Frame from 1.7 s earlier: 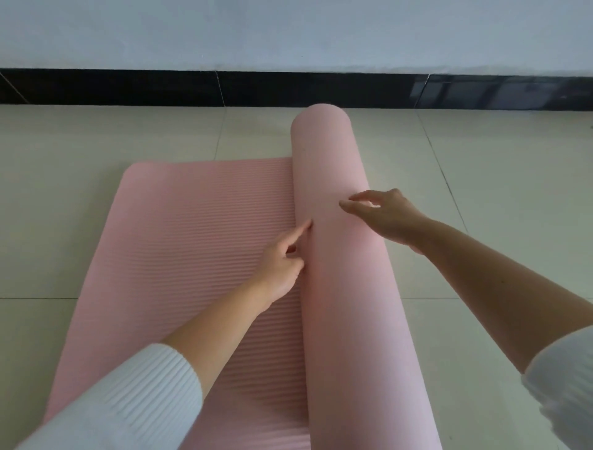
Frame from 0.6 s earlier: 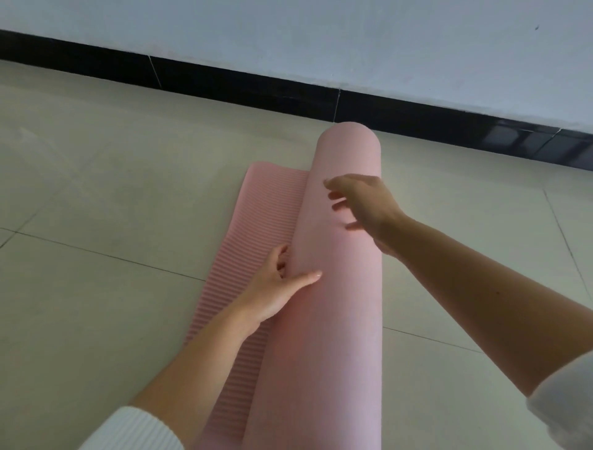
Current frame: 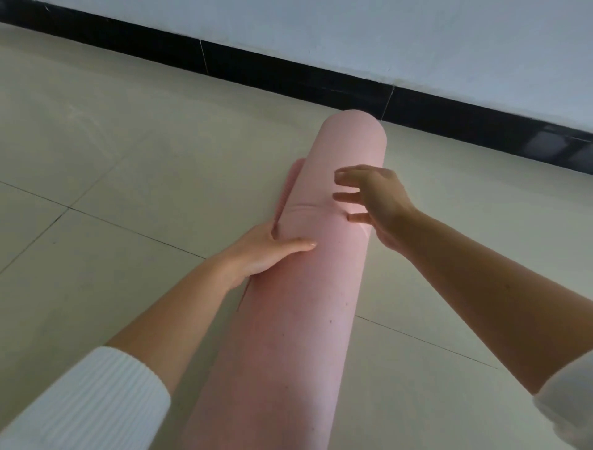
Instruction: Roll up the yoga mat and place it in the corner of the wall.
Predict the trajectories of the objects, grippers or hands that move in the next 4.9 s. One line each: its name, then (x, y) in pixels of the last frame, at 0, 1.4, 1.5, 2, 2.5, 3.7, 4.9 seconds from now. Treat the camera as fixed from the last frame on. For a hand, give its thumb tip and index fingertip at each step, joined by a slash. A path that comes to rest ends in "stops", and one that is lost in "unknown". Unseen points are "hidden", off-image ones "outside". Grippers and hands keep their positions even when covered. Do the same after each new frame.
pink yoga mat: (310, 264) (580, 109) outside outside hidden hidden hidden
left hand: (319, 243)/(304, 227) (539, 112)/(539, 43) outside outside unknown
right hand: (339, 177)/(334, 171) outside outside outside unknown

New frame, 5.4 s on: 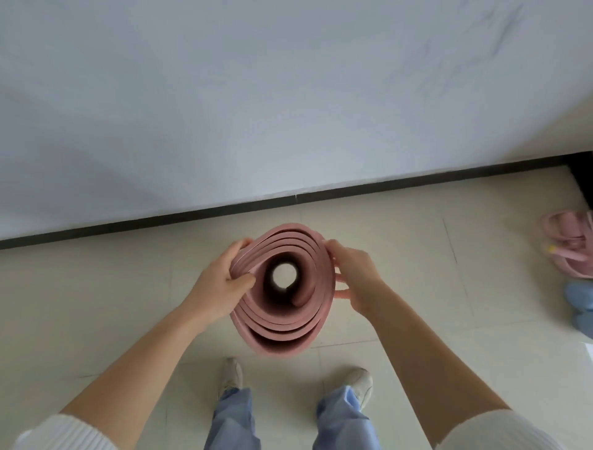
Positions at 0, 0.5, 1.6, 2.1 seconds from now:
pink yoga mat: (283, 289) outside outside outside
left hand: (250, 278)/(259, 243) outside outside outside
right hand: (319, 244)/(322, 262) outside outside outside

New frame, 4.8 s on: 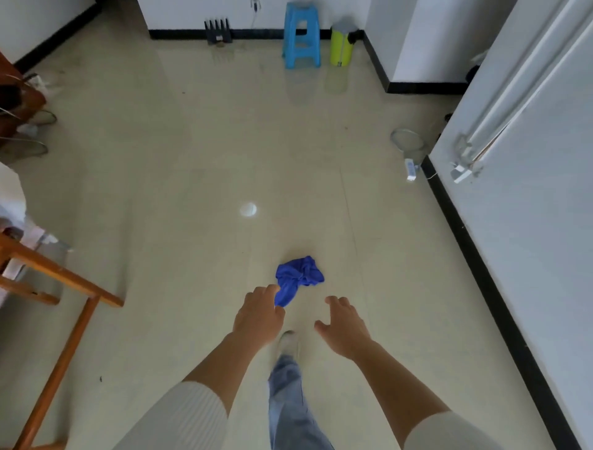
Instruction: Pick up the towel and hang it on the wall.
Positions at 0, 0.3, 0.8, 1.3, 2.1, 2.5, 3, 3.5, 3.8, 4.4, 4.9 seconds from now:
blue towel: (296, 276) (296, 276) (296, 276) (295, 271) (336, 161) (442, 256) hidden hidden hidden hidden hidden
left hand: (278, 302)/(278, 281) (269, 238)/(271, 230) (273, 260)/(277, 255) (281, 261)/(282, 263) (336, 120)/(328, 128) outside/(533, 175) unknown
right hand: (317, 319)/(327, 300) (300, 252)/(310, 244) (292, 272)/(298, 270) (303, 267)/(300, 265) (377, 146)/(368, 138) outside unknown

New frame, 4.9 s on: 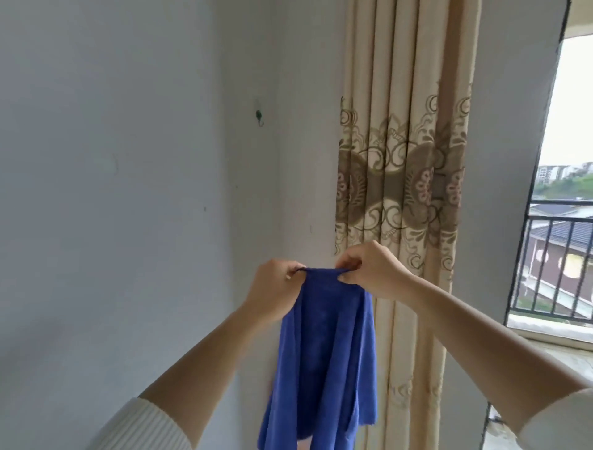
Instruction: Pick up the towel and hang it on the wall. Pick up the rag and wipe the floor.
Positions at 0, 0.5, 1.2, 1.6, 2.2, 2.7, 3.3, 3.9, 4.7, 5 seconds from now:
blue towel: (324, 357) (287, 239) (275, 172) (269, 177) (278, 179) hidden hidden hidden hidden hidden
left hand: (298, 274)/(311, 285) (260, 187)/(270, 192) (252, 122)/(256, 116) (260, 143)/(256, 138) (195, 198)/(190, 189) outside unknown
right hand: (340, 277)/(334, 272) (298, 187)/(294, 182) (276, 129)/(270, 120) (269, 142)/(266, 146) (226, 180)/(222, 169) outside unknown

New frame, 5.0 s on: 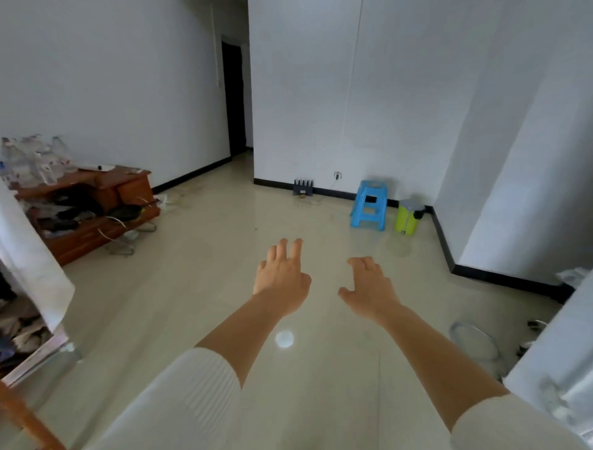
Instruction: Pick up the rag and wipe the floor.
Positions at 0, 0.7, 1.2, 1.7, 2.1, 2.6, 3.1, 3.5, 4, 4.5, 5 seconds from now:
small grey-pink rag: (374, 185) (374, 185) (374, 185) (374, 185) (374, 185) (374, 185) (374, 185) (373, 185) (373, 172) (358, 153) (343, 158)
left hand: (301, 270)/(299, 237) (330, 162)/(327, 150) (347, 149)/(343, 142) (358, 141)/(356, 138) (372, 153)/(368, 151) (373, 162)/(370, 162) (368, 180)/(364, 179) (369, 189)/(363, 188) (367, 177)/(363, 176) (355, 155)/(348, 153) (350, 162)/(343, 160)
right hand: (341, 285)/(349, 258) (348, 170)/(354, 160) (357, 156)/(360, 148) (367, 147)/(372, 142) (385, 156)/(388, 154) (383, 162)/(385, 161) (377, 180)/(379, 181) (375, 184)/(376, 183) (374, 172)/(374, 171) (357, 152)/(358, 151) (343, 152)/(340, 153)

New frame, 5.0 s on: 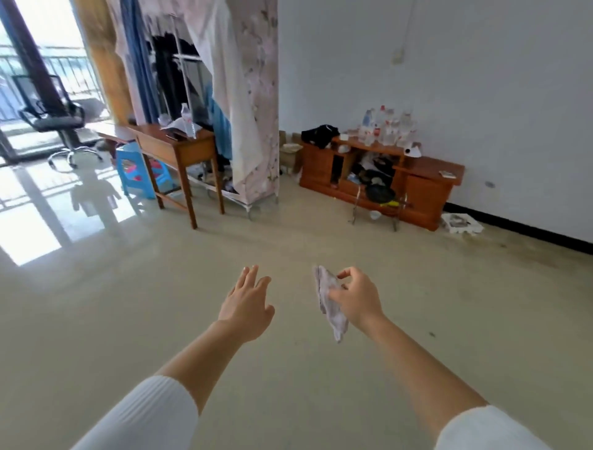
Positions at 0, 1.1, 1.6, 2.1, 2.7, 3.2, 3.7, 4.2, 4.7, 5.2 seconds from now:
small grey-pink rag: (330, 302) (51, 162) outside outside outside outside outside outside outside outside
left hand: (272, 297)/(268, 267) (10, 160)/(5, 151) outside outside outside outside outside outside outside outside
right hand: (327, 281)/(337, 281) (47, 152)/(45, 152) outside outside outside outside outside outside outside outside

